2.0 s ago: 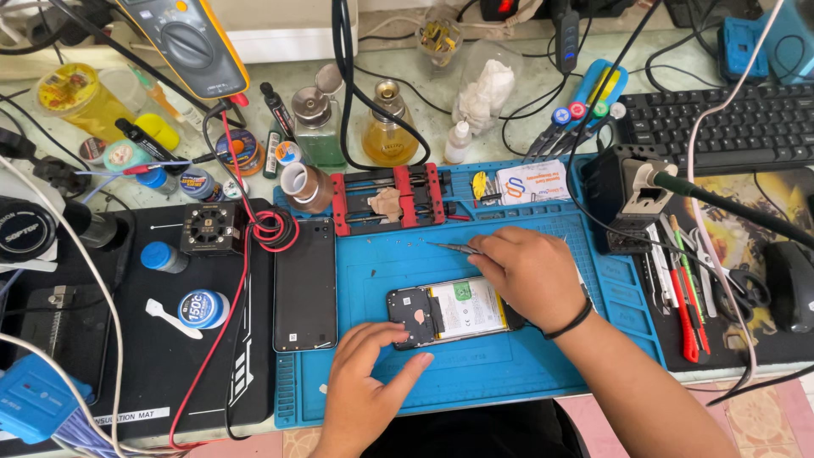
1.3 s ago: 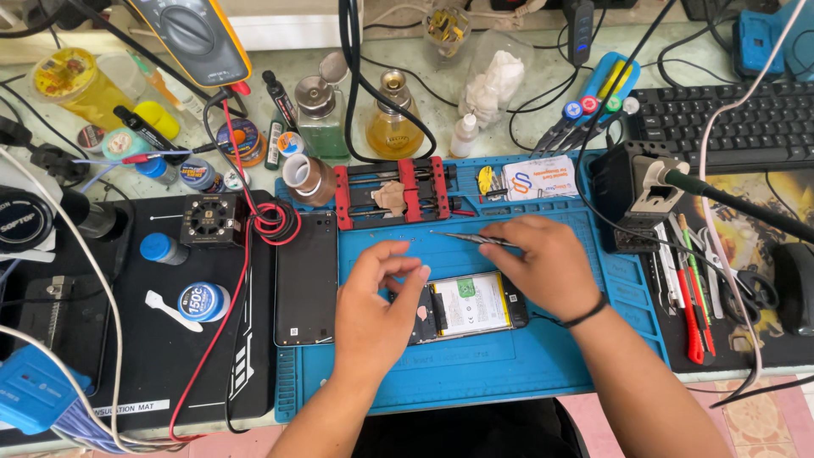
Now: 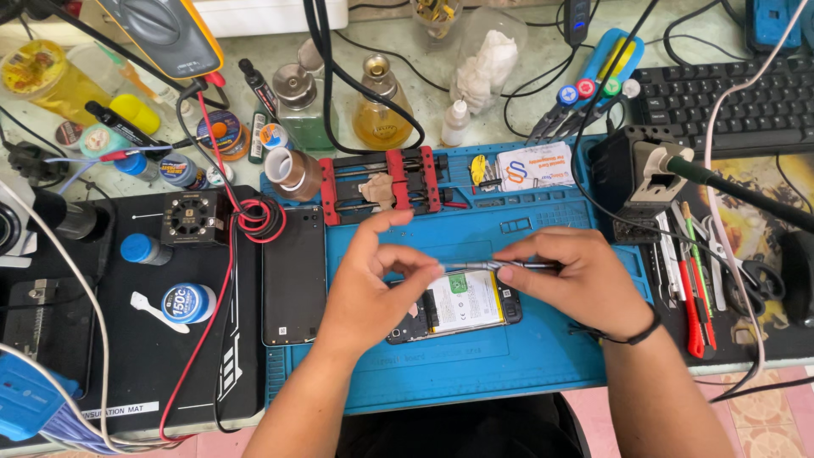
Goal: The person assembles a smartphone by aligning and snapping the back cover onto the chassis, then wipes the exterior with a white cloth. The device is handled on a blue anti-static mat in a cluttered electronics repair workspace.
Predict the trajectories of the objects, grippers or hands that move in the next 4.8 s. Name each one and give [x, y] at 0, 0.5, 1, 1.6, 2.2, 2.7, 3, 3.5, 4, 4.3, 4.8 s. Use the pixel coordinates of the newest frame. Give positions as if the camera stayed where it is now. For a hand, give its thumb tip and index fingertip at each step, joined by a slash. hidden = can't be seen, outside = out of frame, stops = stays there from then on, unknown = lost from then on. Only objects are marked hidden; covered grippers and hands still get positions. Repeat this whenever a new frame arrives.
small silver precision screwdriver: [502, 265] [559, 296] [565, 279] [549, 279] [530, 273] [533, 271] [522, 273] [529, 273] [526, 252] [452, 246] [454, 247]
left hand: [438, 279]/[409, 221] [477, 329]/[444, 248] [515, 373]/[519, 318] [504, 370]/[516, 317] [511, 390]/[514, 311] [516, 388]/[518, 314] [513, 394]/[516, 315] [521, 392]/[520, 307] [407, 297]/[392, 261] [361, 262]/[350, 236] [373, 254]/[366, 225]
right hand: [506, 277]/[504, 260] [565, 310]/[570, 289] [569, 296]/[563, 272] [558, 297]/[547, 273] [529, 280]/[540, 257] [531, 285]/[530, 258] [528, 277]/[560, 260] [532, 285]/[545, 261] [516, 259]/[524, 242] [454, 256]/[457, 242] [461, 254]/[464, 240]

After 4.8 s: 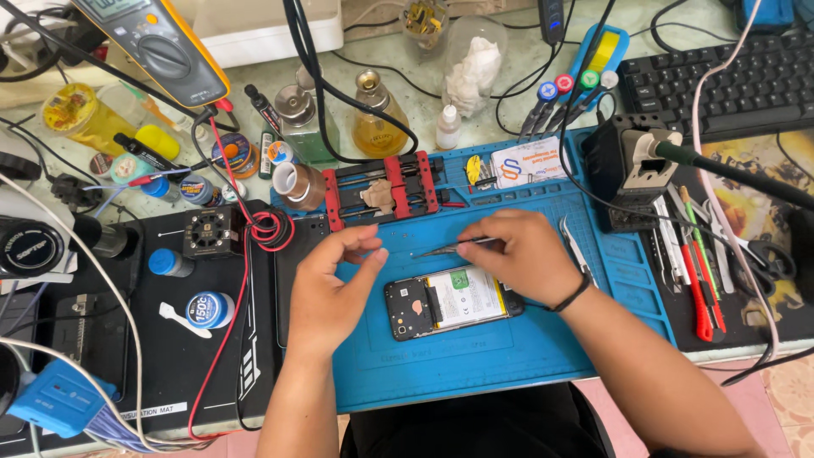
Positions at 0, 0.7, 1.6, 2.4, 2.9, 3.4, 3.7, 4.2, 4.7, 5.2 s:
small silver precision screwdriver: [460, 247] [484, 255] [531, 276] [591, 260] [552, 279] [532, 285] [526, 287] [533, 286] [535, 280] [547, 280]
left hand: [381, 258]/[373, 230] [415, 284]/[385, 220] [441, 304]/[397, 243] [499, 307]/[485, 241] [501, 320]/[503, 248] [501, 319]/[502, 261] [501, 320]/[500, 264] [498, 331]/[497, 270] [501, 324]/[499, 261] [498, 308]/[486, 254]
right hand: [467, 253]/[469, 239] [493, 252]/[485, 249] [538, 284]/[537, 269] [585, 271]/[597, 255] [554, 292]/[556, 274] [540, 292]/[548, 281] [540, 295]/[530, 276] [545, 297]/[539, 275] [539, 289]/[560, 274] [545, 289]/[559, 273]

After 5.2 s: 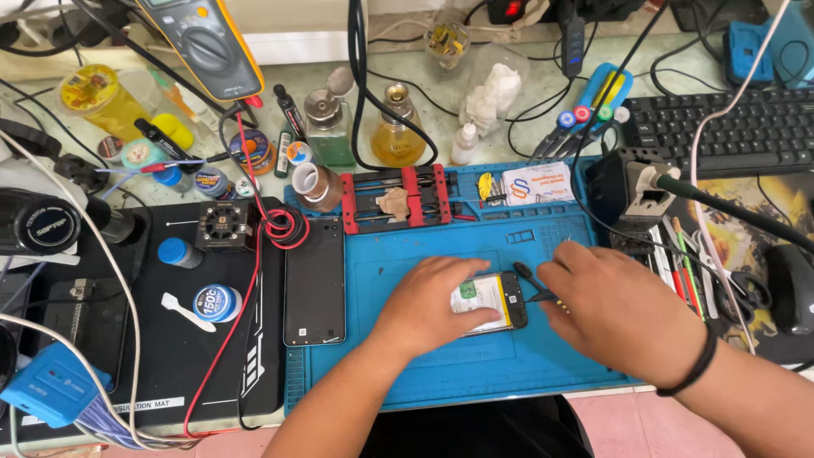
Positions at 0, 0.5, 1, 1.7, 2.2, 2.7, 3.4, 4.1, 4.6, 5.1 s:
small silver precision screwdriver: [544, 296] [544, 299] [555, 275] [507, 243] [510, 260] [537, 267] [538, 269] [527, 269] [501, 252] [478, 236]
left hand: [494, 321]/[486, 268] [488, 338]/[489, 280] [472, 288]/[456, 243] [406, 244]/[378, 196] [436, 274]/[402, 202] [469, 297]/[437, 216] [511, 345]/[509, 283] [512, 347]/[506, 279] [495, 344]/[494, 279] [340, 202]/[326, 191]
right hand: [542, 305]/[556, 290] [542, 306]/[558, 291] [537, 286]/[550, 272] [513, 248]/[515, 235] [520, 269]/[521, 252] [547, 277]/[554, 254] [537, 280]/[535, 265] [527, 264]/[538, 250] [531, 272]/[539, 256] [474, 245]/[479, 234]

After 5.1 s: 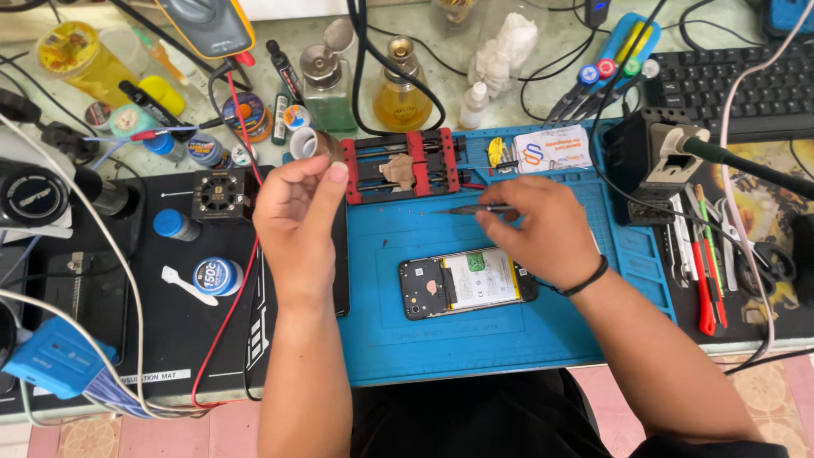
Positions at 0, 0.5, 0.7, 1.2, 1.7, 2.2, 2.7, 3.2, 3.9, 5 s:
small silver precision screwdriver: [486, 207] [505, 203] [528, 211] [520, 229] [534, 239] [568, 227] [540, 230] [526, 229] [524, 230] [486, 206]
left hand: [342, 172]/[327, 161] [398, 202]/[374, 159] [435, 239]/[405, 153] [442, 235]/[404, 163] [448, 247]/[413, 176] [480, 311]/[480, 250] [475, 312]/[476, 257] [475, 311]/[476, 256] [463, 315]/[470, 257] [393, 195]/[384, 177]
right hand: [481, 217]/[487, 205] [513, 211]/[518, 197] [543, 219]/[544, 200] [531, 235]/[536, 222] [546, 244]/[552, 232] [569, 235]/[575, 224] [541, 233]/[543, 225] [519, 214]/[529, 199] [528, 227]/[559, 213] [490, 213]/[503, 201]

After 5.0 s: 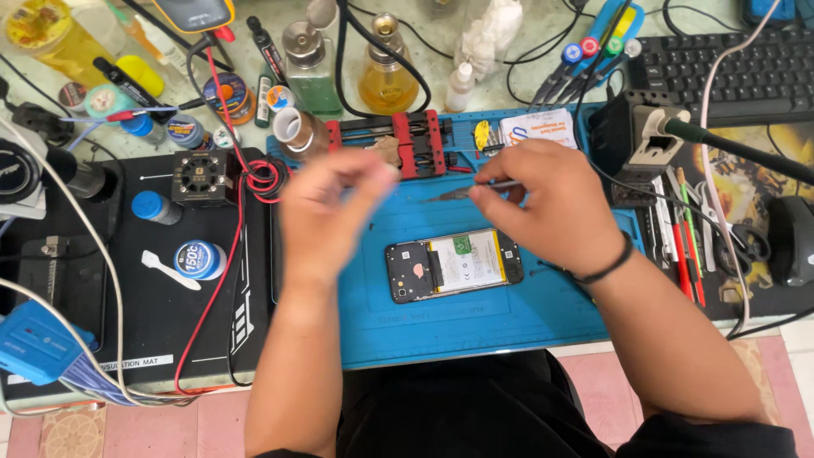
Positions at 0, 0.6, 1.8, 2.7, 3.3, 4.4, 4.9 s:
small silver precision screwdriver: [473, 191] [475, 185] [497, 205] [514, 199] [504, 216] [582, 236] [557, 270]
left hand: [379, 180]/[370, 162] [374, 175]/[364, 158] [436, 227]/[403, 138] [428, 231]/[419, 151] [439, 235]/[441, 216] [449, 277]/[455, 218] [441, 283]/[450, 223]
right hand: [477, 198]/[489, 186] [482, 190]/[487, 177] [509, 206]/[510, 196] [524, 189]/[529, 201] [516, 202]/[525, 221] [586, 251]/[595, 228] [562, 282]/[569, 267]

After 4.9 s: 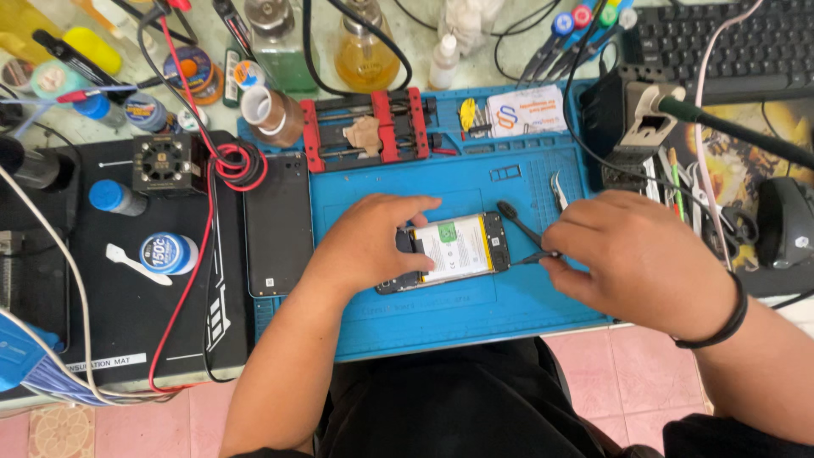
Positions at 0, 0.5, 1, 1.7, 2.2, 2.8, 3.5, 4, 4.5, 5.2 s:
small silver precision screwdriver: [544, 256] hidden hidden [527, 265] [522, 264] [449, 215] [499, 199] [492, 203] stops
left hand: [428, 270]/[436, 207] [431, 270]/[436, 211] [433, 271]/[436, 213] [353, 158]/[342, 155] [353, 155]/[342, 152] [366, 156]/[355, 153] [427, 218]/[429, 207] [419, 217]/[419, 210] [418, 213]/[421, 207] [413, 202]/[415, 202]
right hand: [550, 268]/[557, 253] [534, 283]/[516, 256] [520, 280]/[517, 255] [536, 277]/[558, 264] [538, 283]/[541, 265] [453, 224]/[458, 208] [511, 208]/[515, 191] [501, 210]/[504, 195] [502, 208]/[501, 198] [502, 204]/[496, 208]

